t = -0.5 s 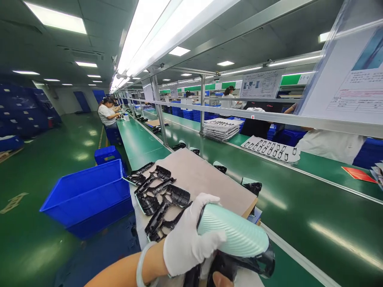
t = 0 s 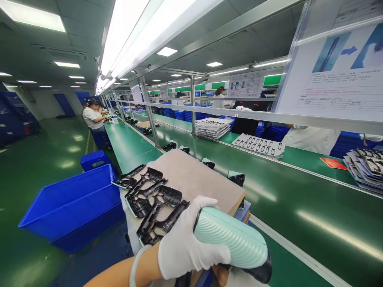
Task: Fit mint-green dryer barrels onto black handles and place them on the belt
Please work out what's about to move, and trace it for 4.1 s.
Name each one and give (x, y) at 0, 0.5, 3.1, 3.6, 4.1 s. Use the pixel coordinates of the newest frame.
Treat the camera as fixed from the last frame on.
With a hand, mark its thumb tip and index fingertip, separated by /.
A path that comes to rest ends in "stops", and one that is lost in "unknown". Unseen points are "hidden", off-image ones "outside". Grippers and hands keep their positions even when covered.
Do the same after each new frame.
mint-green and black dryer housing: (232, 241) (235, 253) (288, 214) stops
black and mint dryer shell half: (140, 203) (140, 203) (139, 218) (161, 199) (195, 208)
black and mint dryer shell half: (184, 280) (184, 280) (193, 236) (218, 250) (202, 234)
left hand: (230, 262)/(212, 207) (232, 272)/(217, 205) (143, 205)/(140, 207) (157, 197)/(157, 190) (181, 208)/(198, 192)

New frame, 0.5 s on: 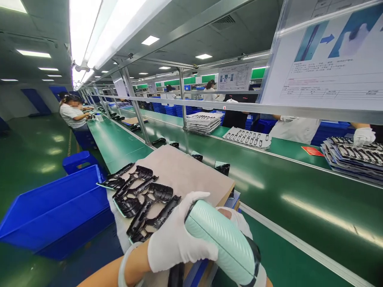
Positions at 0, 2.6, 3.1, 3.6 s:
mint-green and black dryer housing: (223, 242) (271, 200) stops
black and mint dryer shell half: (130, 203) (129, 217) (152, 196) (186, 202)
black and mint dryer shell half: (177, 276) (184, 229) (208, 240) (192, 227)
left hand: (220, 260)/(207, 198) (130, 204)/(128, 206) (145, 194)/(145, 187) (168, 204)/(187, 186)

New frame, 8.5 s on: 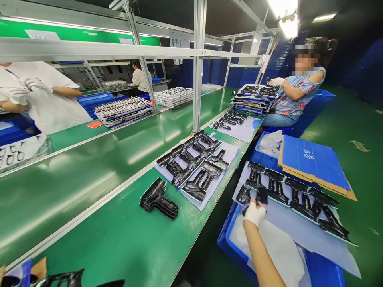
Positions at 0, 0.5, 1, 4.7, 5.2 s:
right hand: (252, 196)/(254, 198) (263, 196)/(266, 199) (182, 192)/(188, 185) unknown

